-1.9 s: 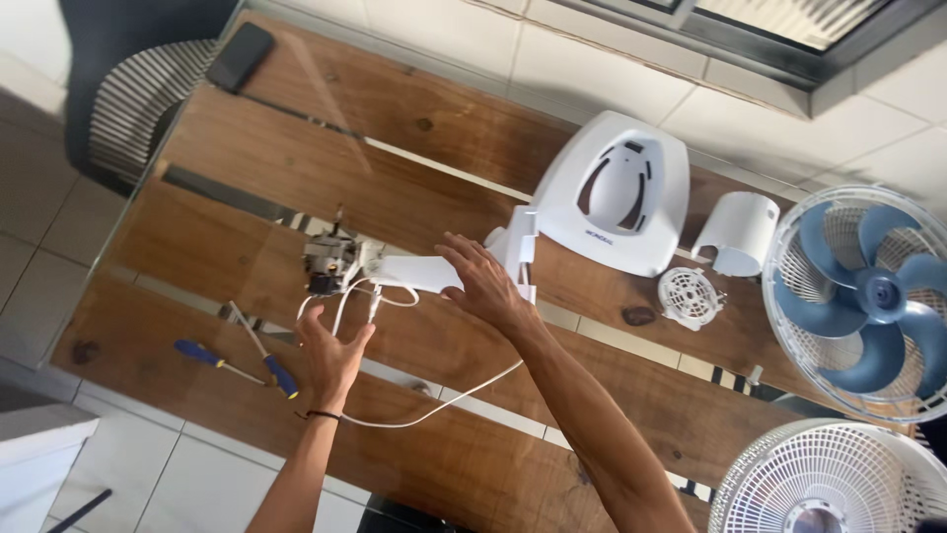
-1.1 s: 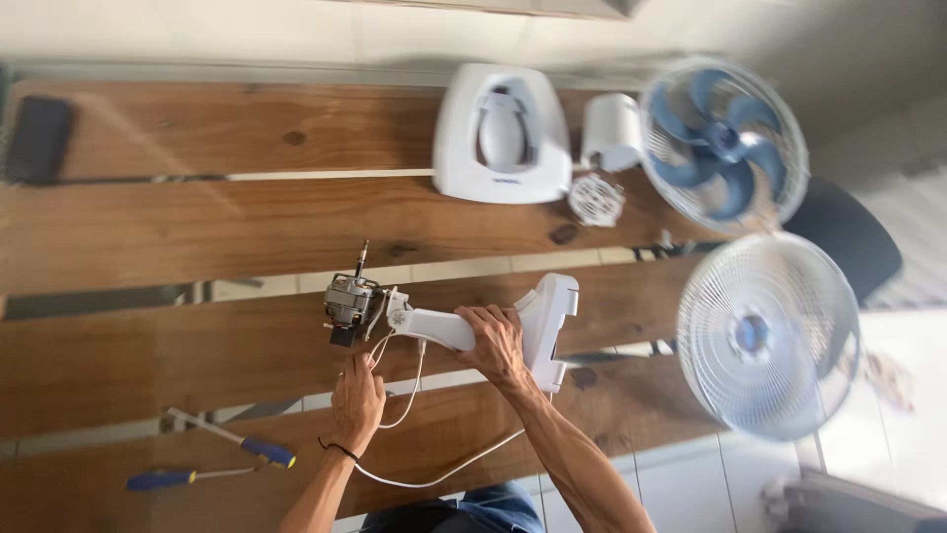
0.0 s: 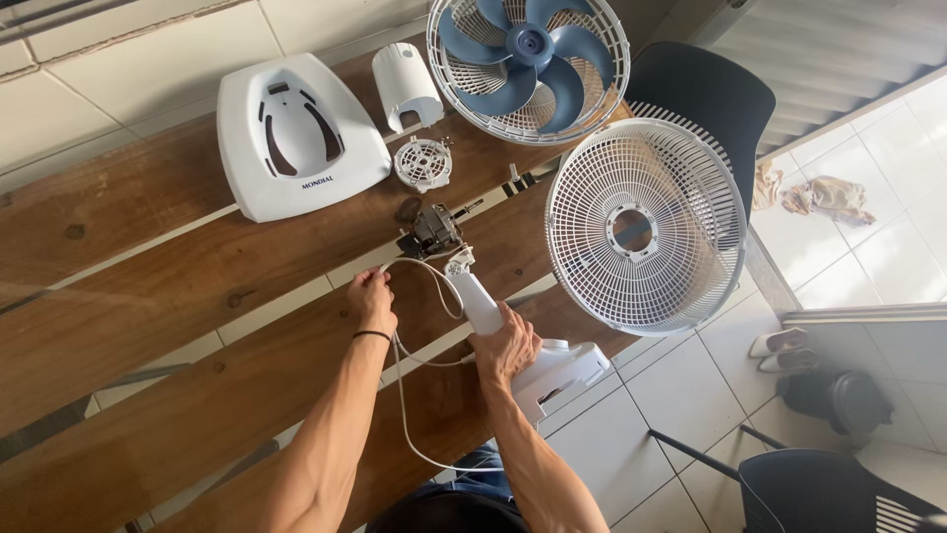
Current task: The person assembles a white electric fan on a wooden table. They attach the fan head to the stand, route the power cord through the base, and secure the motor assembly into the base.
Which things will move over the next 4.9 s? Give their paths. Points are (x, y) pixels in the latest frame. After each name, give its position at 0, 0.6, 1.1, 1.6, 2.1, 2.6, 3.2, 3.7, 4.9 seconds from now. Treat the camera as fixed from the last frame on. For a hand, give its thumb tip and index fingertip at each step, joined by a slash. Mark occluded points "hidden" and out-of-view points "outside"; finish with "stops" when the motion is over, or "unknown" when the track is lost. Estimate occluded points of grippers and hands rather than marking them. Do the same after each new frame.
white power cord with plug: (400, 318) (398, 324) (374, 320) (345, 377) (352, 346) (370, 338) stops
left hand: (379, 271)/(381, 268) (380, 293)/(380, 263) (362, 310)/(361, 292) (375, 438)/(330, 419) (362, 366)/(343, 348) (364, 401)/(341, 368) (485, 435)/(454, 391) (532, 453)/(493, 414) (524, 465)/(473, 433)
right hand: (475, 333)/(498, 303) (477, 330)/(504, 300) (474, 328)/(509, 296) (493, 323)/(509, 294) (498, 365)/(499, 338) (489, 405)/(514, 355) (590, 423)/(624, 371) (625, 420)/(655, 366) (608, 419)/(621, 362)

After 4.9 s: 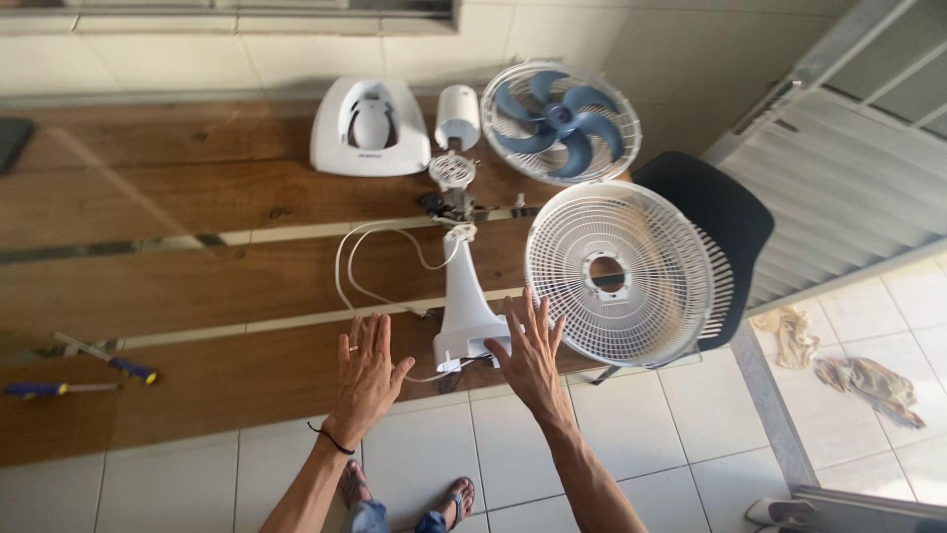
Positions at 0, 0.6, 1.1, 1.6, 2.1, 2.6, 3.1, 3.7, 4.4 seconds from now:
white fan stand with motor: (463, 290) (463, 290) (463, 290) (453, 284) (400, 281) (289, 267) (213, 233) (211, 221) (198, 237)
white power cord with plug: (352, 277) (352, 277) (352, 277) (326, 273) (256, 294) (119, 268) (81, 264) (138, 282) (127, 235)
left hand: (412, 359)/(383, 317) (317, 327)/(296, 295) (387, 278)/(389, 239) (336, 300)/(338, 274) (238, 299)/(248, 284) (50, 279)/(46, 281) (37, 236)/(58, 247) (196, 243)/(198, 248) (141, 220)/(142, 200)
right hand: (486, 342)/(509, 300) (415, 292)/(441, 255) (422, 275)/(454, 240) (428, 280)/(461, 251) (377, 284)/(400, 246) (273, 280)/(273, 236) (199, 247)/(201, 204) (193, 232)/(204, 193) (193, 187)/(180, 182)

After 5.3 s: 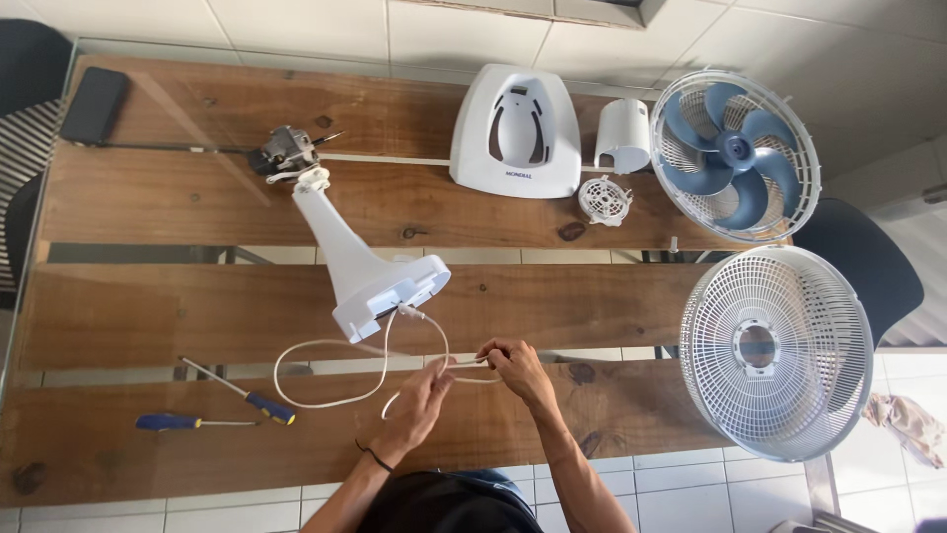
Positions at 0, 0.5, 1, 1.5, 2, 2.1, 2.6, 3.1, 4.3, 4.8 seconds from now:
white power cord with plug: (388, 373) (383, 370) (367, 384) (367, 384) (367, 384) (367, 384) (355, 396) (380, 396) (375, 378) (379, 381)
white Mondial fan base: (516, 132) (516, 132) (516, 132) (513, 190) (530, 290) (539, 325) (530, 376) (550, 378) (552, 372) (560, 366)
left hand: (450, 377)/(452, 365) (449, 365)/(444, 356) (480, 318)/(475, 302) (504, 270)/(501, 227) (481, 357)/(480, 333) (452, 365)/(443, 355) (425, 384)/(417, 371) (515, 457)/(508, 432) (520, 365)/(480, 316) (523, 344)/(491, 308)
right hand: (494, 353)/(482, 356) (520, 232)/(515, 209) (514, 197)/(506, 162) (510, 252)/(506, 221) (528, 369)/(520, 336) (537, 405)/(528, 370) (532, 456)/(517, 424) (520, 421)/(509, 415) (551, 359)/(535, 370) (553, 326)/(538, 337)

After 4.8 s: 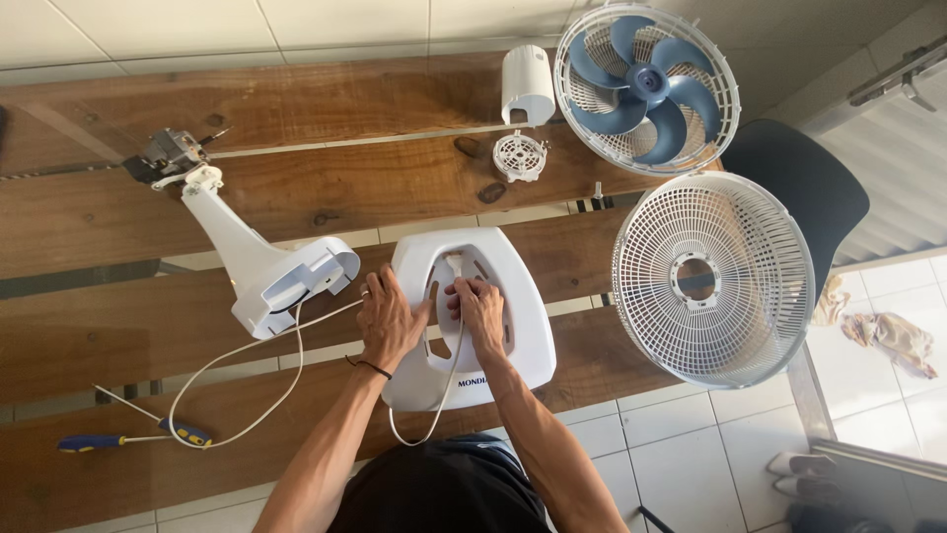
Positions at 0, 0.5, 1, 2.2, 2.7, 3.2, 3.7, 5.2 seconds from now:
white power cord with plug: (300, 363) (300, 355) (302, 350) (300, 365) (299, 399) (330, 402) (328, 409) (321, 376)
white Mondial fan base: (466, 317) (467, 312) (461, 310) (464, 309) (452, 327) (450, 327) (448, 322) (435, 346)
left hand: (430, 302)/(391, 270) (432, 294)/(388, 266) (427, 292)/(380, 264) (424, 297)/(382, 268) (421, 315)/(379, 280) (417, 319)/(377, 290) (417, 320)/(372, 290) (396, 350)/(364, 307)
right hand: (459, 279)/(448, 293) (458, 265)/(448, 281) (450, 298)/(446, 303) (450, 348)/(458, 335) (449, 311)/(445, 313) (447, 278)/(445, 283) (421, 358)/(423, 360) (459, 258)/(450, 251)

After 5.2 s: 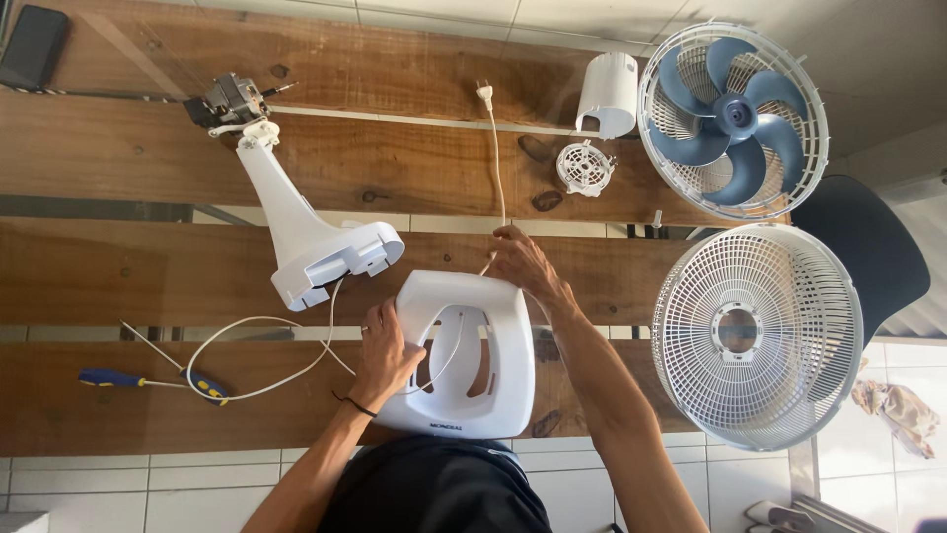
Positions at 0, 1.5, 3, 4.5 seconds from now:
white power cord with plug: (333, 352) (317, 352) (514, 218) (549, 277)
white Mondial fan base: (459, 354) (472, 319) (455, 340) (431, 331)
left hand: (417, 348)/(393, 297) (433, 317)/(399, 280) (418, 334)/(383, 287) (401, 328)/(365, 270)
right hand: (496, 263)/(489, 254) (440, 305)/(439, 309) (426, 322)/(431, 335) (535, 258)/(534, 264)

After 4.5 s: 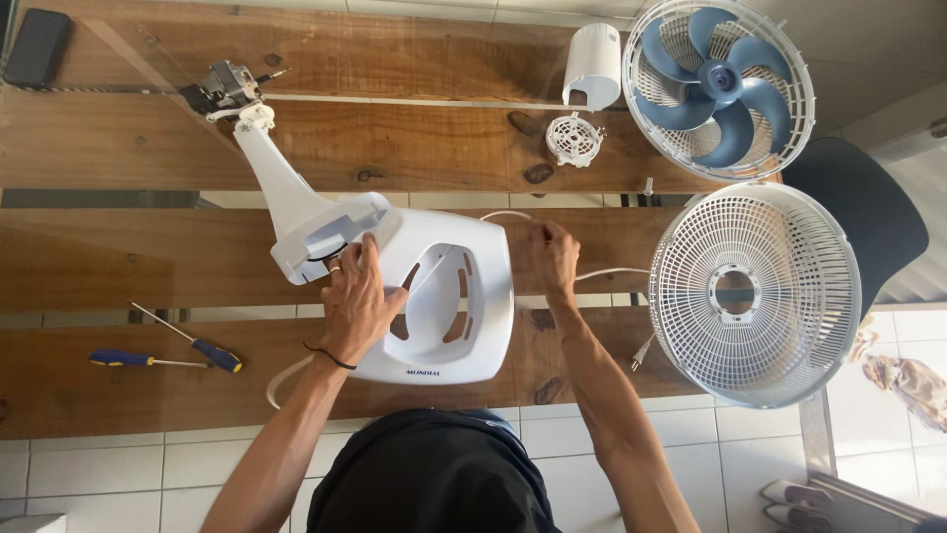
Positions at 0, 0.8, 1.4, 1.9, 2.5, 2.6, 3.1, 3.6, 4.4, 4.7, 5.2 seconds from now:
white fan stand with motor: (286, 190) (286, 190) (286, 190) (286, 190) (286, 190) (286, 190) (286, 190) (286, 190) (286, 190) (286, 190) (276, 167)
white power cord with plug: (547, 244) (551, 287) (518, 241) (527, 246) (573, 271) (579, 275) (596, 289) (581, 298) (567, 284) stops
white Mondial fan base: (432, 296) (451, 302) (446, 315) (451, 318) (440, 322) (440, 322) (434, 324) (432, 321) (405, 309) (398, 308) (393, 298)
left hand: (403, 294)/(366, 237) (415, 288)/(382, 252) (414, 301)/(385, 250) (416, 303)/(397, 255) (423, 288)/(419, 240) (426, 290)/(415, 245) (378, 310)/(353, 302) (354, 297)/(345, 299) (357, 300)/(360, 297) (281, 214)/(291, 213) (291, 173)/(293, 168)
right hand: (534, 227)/(533, 234) (555, 295)/(545, 302) (525, 242)/(515, 214) (523, 238)/(522, 234) (600, 271)/(595, 266) (606, 274)/(601, 270) (548, 276)/(535, 264) (485, 292)/(503, 264) (447, 278)/(473, 252) (393, 268)/(393, 256) (476, 258)/(466, 241)

